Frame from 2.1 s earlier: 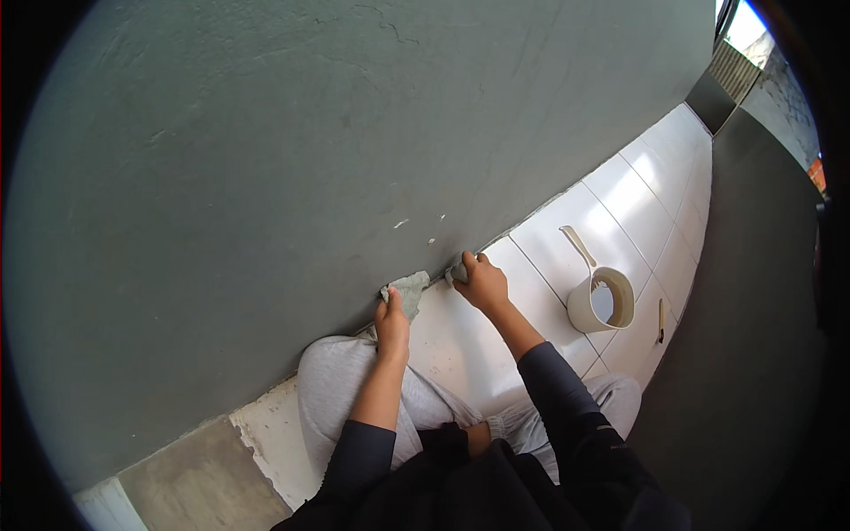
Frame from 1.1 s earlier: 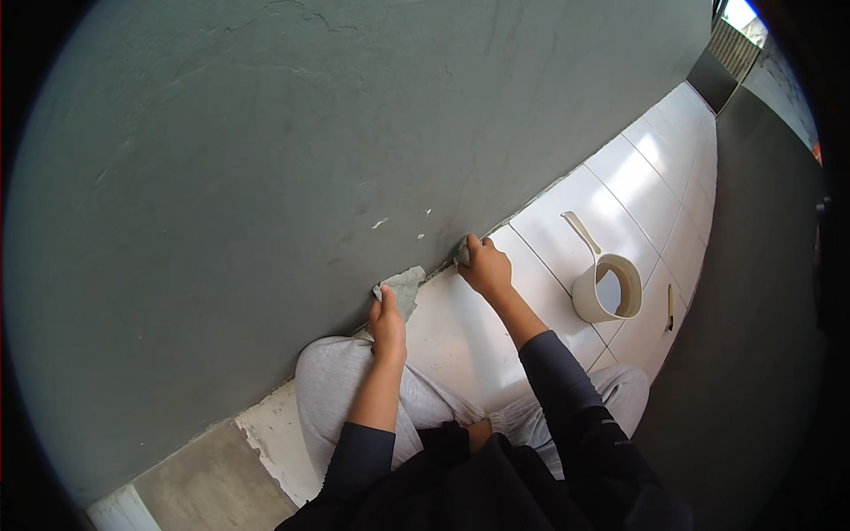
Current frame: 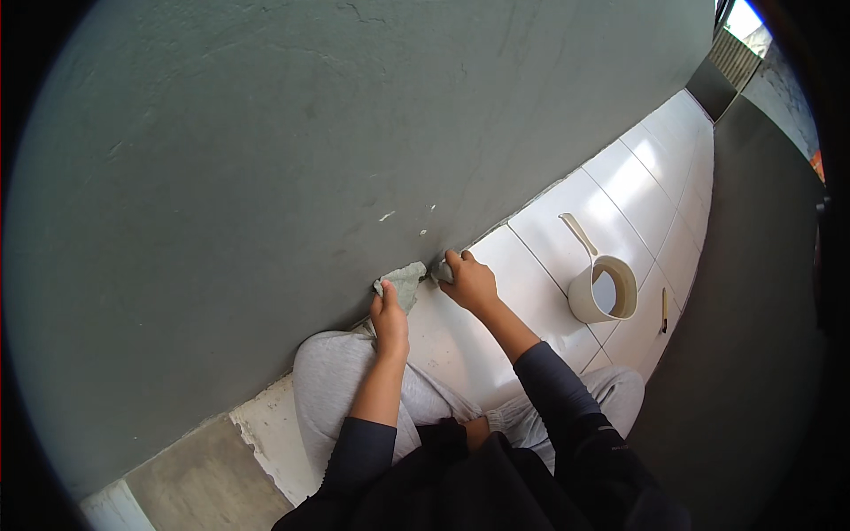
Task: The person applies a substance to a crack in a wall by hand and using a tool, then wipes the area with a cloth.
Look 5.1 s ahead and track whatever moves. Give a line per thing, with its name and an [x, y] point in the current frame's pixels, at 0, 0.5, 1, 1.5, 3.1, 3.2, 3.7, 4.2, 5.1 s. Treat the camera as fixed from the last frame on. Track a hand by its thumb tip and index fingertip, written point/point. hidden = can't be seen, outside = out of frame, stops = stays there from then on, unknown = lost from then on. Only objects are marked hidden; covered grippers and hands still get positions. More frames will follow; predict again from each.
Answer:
small scraper with gray handle: [442, 271] [456, 260] [450, 266] [512, 287] [460, 302] [455, 293] [461, 329] [449, 291] [455, 313]
right hand: [448, 283]/[453, 260] [455, 274]/[462, 253] [451, 279]/[458, 255] [528, 284]/[520, 289] [459, 316]/[464, 297] [457, 305]/[462, 285] [463, 341]/[468, 320] [453, 304]/[455, 283] [456, 325]/[460, 303]

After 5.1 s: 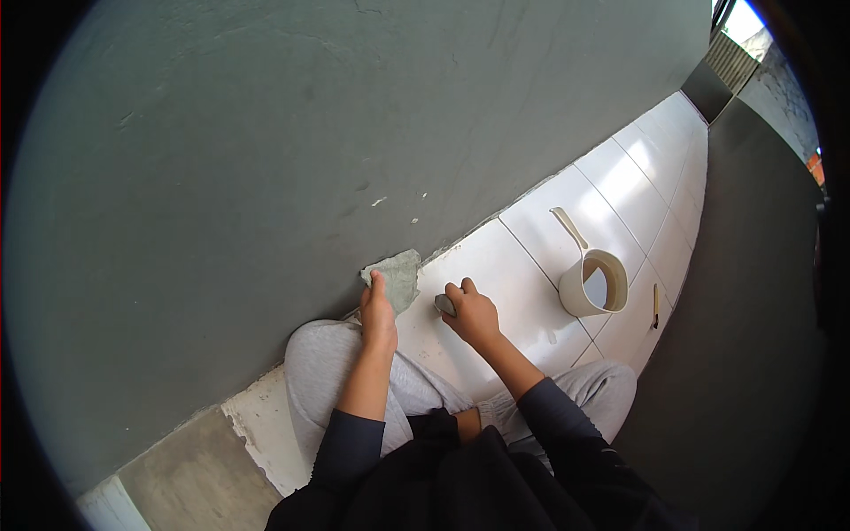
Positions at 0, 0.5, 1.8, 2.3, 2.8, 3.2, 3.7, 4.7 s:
flat gray ragged-edged piece: [397, 279] [394, 280] [398, 281] [405, 280] [409, 283] [413, 285] [416, 289] hidden
small scraper with gray handle: [445, 304] [445, 305] [448, 291] [447, 253] [455, 257] [465, 311] [470, 264] [481, 284]
right hand: [447, 316]/[450, 295] [448, 317]/[451, 296] [451, 306]/[455, 286] [447, 263]/[456, 245] [454, 267]/[461, 249] [464, 323]/[474, 306] [470, 277]/[478, 260] [480, 293]/[489, 278]

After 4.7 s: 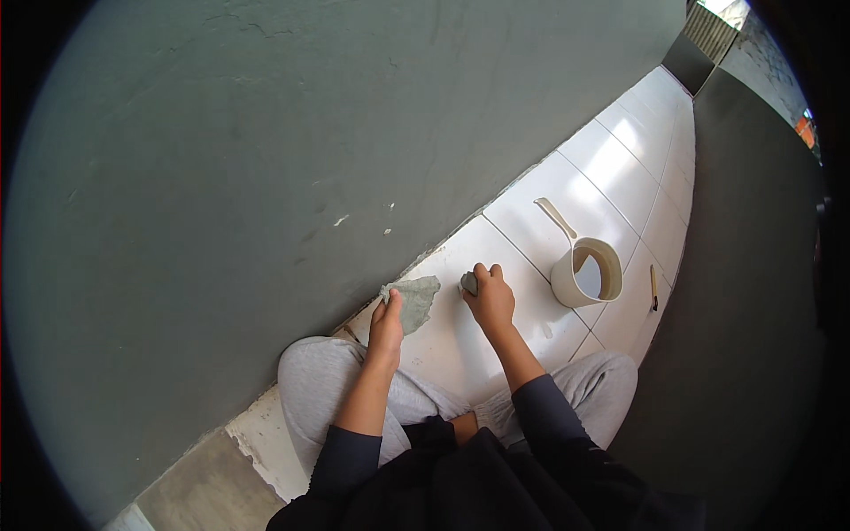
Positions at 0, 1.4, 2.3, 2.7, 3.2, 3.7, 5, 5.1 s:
flat gray ragged-edged piece: hidden [413, 297] [400, 300] [412, 300] [421, 304] [434, 312] stops
small scraper with gray handle: [469, 283] [470, 287] [514, 271] [516, 268] [514, 249] [500, 249] [475, 221] [486, 208]
right hand: [469, 292]/[476, 276] [467, 296]/[480, 282] [513, 274]/[520, 273] [539, 257]/[527, 263] [517, 244]/[522, 245] [500, 260]/[509, 238] [475, 231]/[489, 205] [483, 222]/[497, 198]

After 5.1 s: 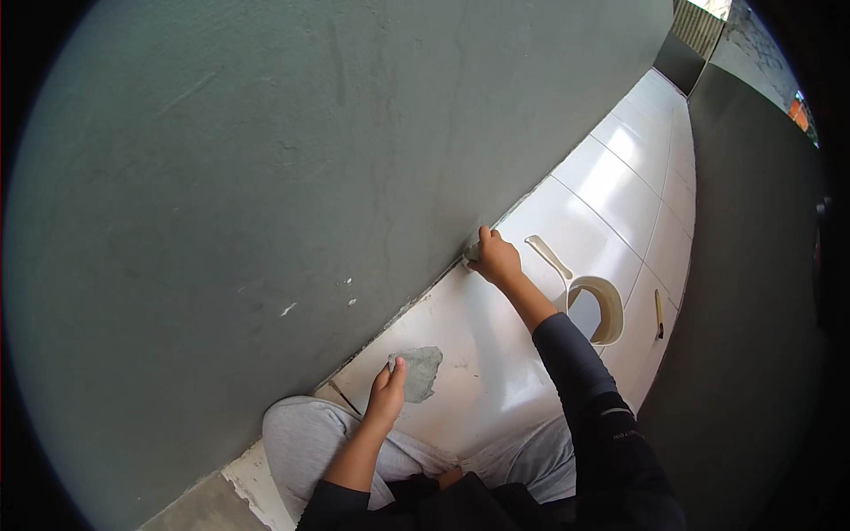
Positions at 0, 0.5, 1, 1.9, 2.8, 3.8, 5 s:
small scraper with gray handle: [473, 250] [479, 250] [472, 251] [477, 247] [472, 244] [470, 246] [489, 280]
right hand: [471, 265]/[484, 238] [478, 261]/[490, 236] [477, 262]/[485, 237] [479, 262]/[487, 237] [471, 258]/[486, 235] [464, 261]/[483, 238] [486, 289]/[501, 267]

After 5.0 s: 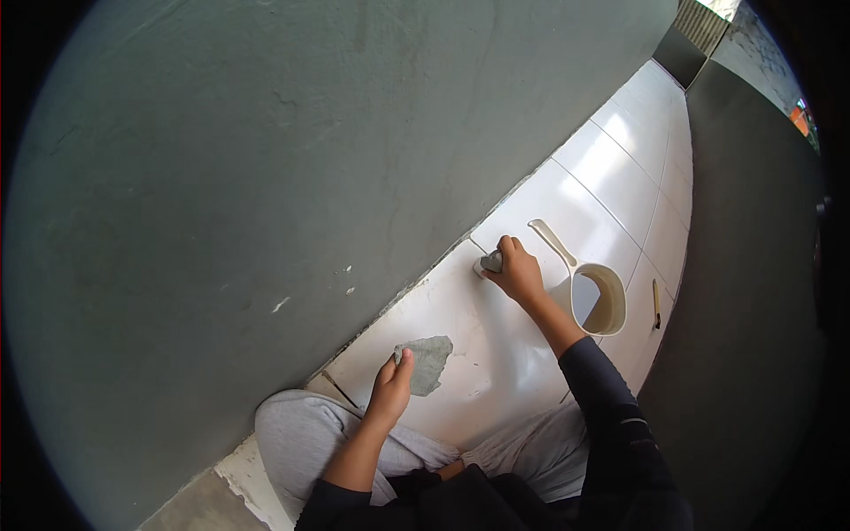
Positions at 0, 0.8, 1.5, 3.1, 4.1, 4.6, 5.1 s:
flat gray ragged-edged piece: [428, 362] [423, 362] [393, 343] [384, 340] [375, 341] [366, 347] [354, 348]
small scraper with gray handle: [490, 263] [482, 249] [479, 315] [439, 264] [454, 252] [430, 273] [402, 300]
left hand: [407, 347]/[416, 350] [401, 346]/[414, 348] [366, 336]/[381, 330] [362, 330]/[373, 328] [354, 337]/[368, 337] [337, 344]/[354, 340] [323, 348]/[337, 341]
right hand: [487, 272]/[503, 250] [479, 258]/[495, 235] [482, 327]/[487, 302] [440, 270]/[454, 251] [447, 262]/[464, 246] [434, 279]/[447, 258] [406, 312]/[416, 287]

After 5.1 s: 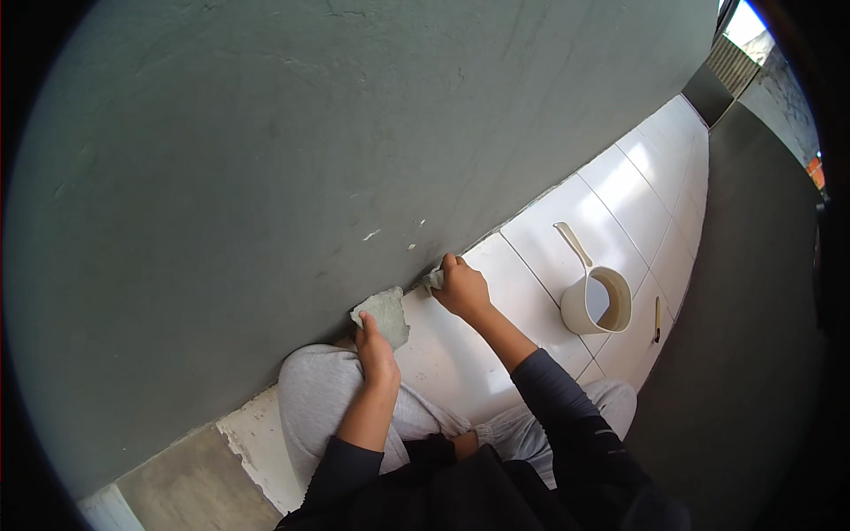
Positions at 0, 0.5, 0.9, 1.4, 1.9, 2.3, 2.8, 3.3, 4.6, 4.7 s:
small scraper with gray handle: [434, 279] [449, 270] [450, 269] [440, 275] [423, 288] [421, 289] [456, 265] [458, 261] [435, 287] [436, 289]
right hand: [437, 290]/[449, 269] [448, 277]/[462, 257] [444, 278]/[459, 259] [440, 284]/[453, 264] [425, 297]/[438, 274] [425, 296]/[436, 273] [455, 272]/[470, 253] [458, 270]/[474, 251] [439, 295]/[447, 276] [441, 297]/[449, 279]

